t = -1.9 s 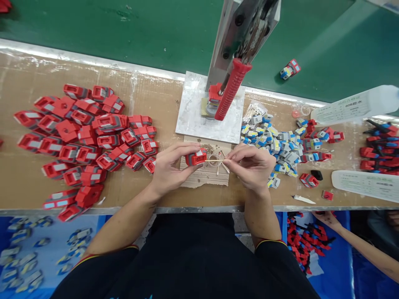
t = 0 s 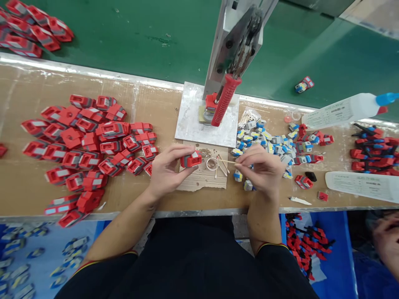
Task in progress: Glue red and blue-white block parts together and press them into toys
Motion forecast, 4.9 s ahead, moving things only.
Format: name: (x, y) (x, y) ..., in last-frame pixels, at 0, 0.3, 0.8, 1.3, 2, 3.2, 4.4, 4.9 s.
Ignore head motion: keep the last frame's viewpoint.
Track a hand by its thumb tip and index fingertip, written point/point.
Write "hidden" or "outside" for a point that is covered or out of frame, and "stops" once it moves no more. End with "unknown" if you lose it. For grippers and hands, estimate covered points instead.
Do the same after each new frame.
red block part with windows: (191, 160) (185, 154) (181, 150) (206, 179) (209, 187) (206, 195) (294, 166) (281, 152)
blue-white block part: hidden hidden hidden (252, 189) (222, 196) (217, 207) (295, 185) (279, 168)
bunch of red block parts: (32, 29) (32, 29) (32, 29) (32, 29) (32, 29) (32, 29) (32, 29) (150, 57)
left hand: (199, 165)/(196, 152) (194, 165)/(179, 149) (185, 159)/(175, 143) (205, 188)/(208, 162) (204, 185)/(213, 172) (206, 209)/(209, 181) (167, 91)/(159, 38) (168, 62)/(162, 58)
right hand: (228, 164)/(234, 169) (231, 171)/(231, 165) (249, 151)/(244, 146) (249, 196)/(258, 182) (223, 196)/(220, 187) (217, 219)/(212, 184) (301, 195)/(294, 158) (287, 174)/(279, 150)

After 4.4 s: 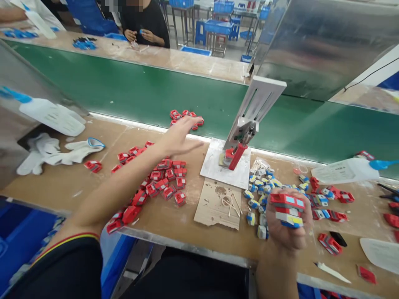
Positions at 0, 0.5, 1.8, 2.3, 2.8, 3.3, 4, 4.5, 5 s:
red block part with windows: (287, 204) (280, 195) (267, 195) (264, 192) (262, 189) (243, 201) (219, 138) (225, 138) (223, 138)
blue-white block part: (289, 219) (280, 207) (266, 207) (262, 204) (260, 201) (239, 214) hidden hidden hidden
red press lever: (238, 156) (238, 156) (238, 156) (238, 156) (238, 156) (238, 156) (238, 156) (265, 148) (284, 79)
bunch of red block parts: (186, 120) (194, 124) (184, 128) (175, 144) (185, 151) (182, 149) stops
left hand: (205, 146)/(206, 122) (203, 126)/(200, 123) (193, 124)/(192, 129) (180, 139)/(182, 139) (198, 147)/(196, 148) (229, 223)/(235, 183) (226, 140)/(220, 135) (227, 144)/(224, 133) (229, 144)/(224, 133)
right hand: (293, 227)/(287, 199) (285, 212)/(281, 193) (272, 211)/(269, 191) (266, 210)/(265, 188) (262, 206)/(263, 185) (235, 223)/(241, 193) (223, 181)/(224, 165) (253, 185)/(258, 134) (231, 158)/(235, 150)

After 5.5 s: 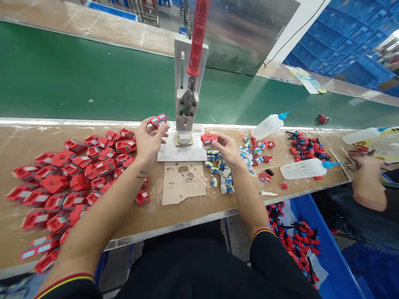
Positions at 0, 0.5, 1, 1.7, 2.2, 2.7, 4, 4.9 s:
red block part with windows: (159, 120) (169, 124) (172, 127) (185, 130) (185, 130) (185, 130) (181, 131) (181, 132)
blue-white block part: (163, 128) (170, 132) (175, 135) (186, 139) (186, 138) (186, 137) hidden hidden
assembled red and blue-white toy: (209, 140) (221, 147) (219, 142) (205, 140) (204, 142) (202, 141) (202, 141) (210, 184)
red press lever: (198, 35) (198, 35) (198, 35) (198, 35) (198, 35) hidden (186, 129) (187, 130)
left hand: (168, 124)/(159, 119) (175, 129)/(167, 122) (181, 138)/(172, 124) (188, 138)/(184, 125) (188, 138)/(186, 126) (187, 138)/(186, 127) (185, 138)/(188, 130) (198, 209)/(192, 176)
right hand: (209, 142)/(207, 137) (226, 147)/(225, 148) (218, 144)/(221, 138) (203, 145)/(206, 138) (202, 148)/(204, 134) unknown

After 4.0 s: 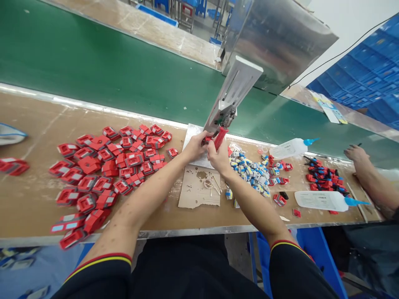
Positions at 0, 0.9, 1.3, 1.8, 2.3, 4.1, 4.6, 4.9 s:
assembled red and blue-white toy: (229, 152) (235, 198) (225, 226) (225, 230) (227, 230) (244, 244) (242, 244) (241, 244)
left hand: (209, 145)/(213, 138) (226, 222)/(226, 188) (227, 246)/(230, 218) (231, 258)/(231, 218) (232, 255)/(232, 216) (251, 246)/(253, 241) (249, 245)/(251, 242) (248, 246)/(248, 241)
right hand: (204, 139)/(206, 140) (241, 204)/(235, 194) (232, 258)/(226, 211) (233, 254)/(228, 215) (235, 251)/(230, 215) unknown

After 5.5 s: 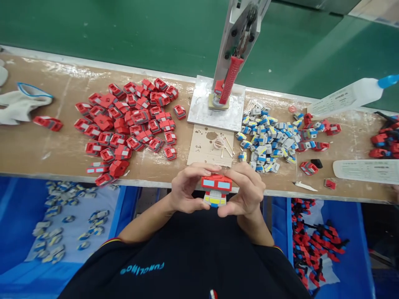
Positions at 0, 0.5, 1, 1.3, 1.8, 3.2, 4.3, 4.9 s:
assembled red and blue-white toy: (216, 190) (230, 195) (233, 197) (233, 198) (233, 197) (225, 196) (233, 199) (263, 195)
left hand: (211, 215)/(211, 176) (228, 219)/(230, 178) (234, 222)/(233, 181) (236, 223)/(233, 184) (235, 222)/(231, 184) (230, 225)/(227, 181) (248, 228)/(237, 186) (278, 187)/(279, 163)
right hand: (214, 216)/(217, 175) (245, 204)/(229, 182) (250, 198)/(232, 184) (252, 198)/(232, 186) (250, 195)/(231, 184) (256, 211)/(223, 183) (259, 192)/(230, 189) unknown

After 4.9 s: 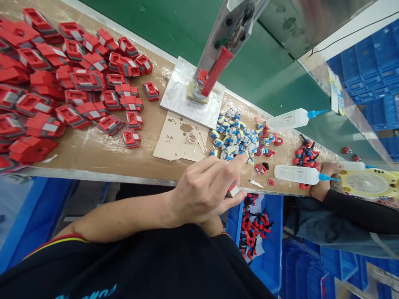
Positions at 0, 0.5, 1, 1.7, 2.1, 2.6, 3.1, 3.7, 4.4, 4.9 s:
assembled red and blue-white toy: (233, 190) (234, 184) (218, 192) (204, 187) (208, 190) (207, 188) (208, 188) (208, 188) (210, 177) (195, 158)
left hand: (245, 183)/(251, 161) (245, 175)/(248, 160) (225, 229)/(226, 176) (207, 224)/(200, 169) (206, 224)/(202, 171) (202, 215)/(206, 172) (205, 215)/(209, 170) (208, 218)/(209, 173) (204, 201)/(207, 167) (189, 178)/(196, 145)

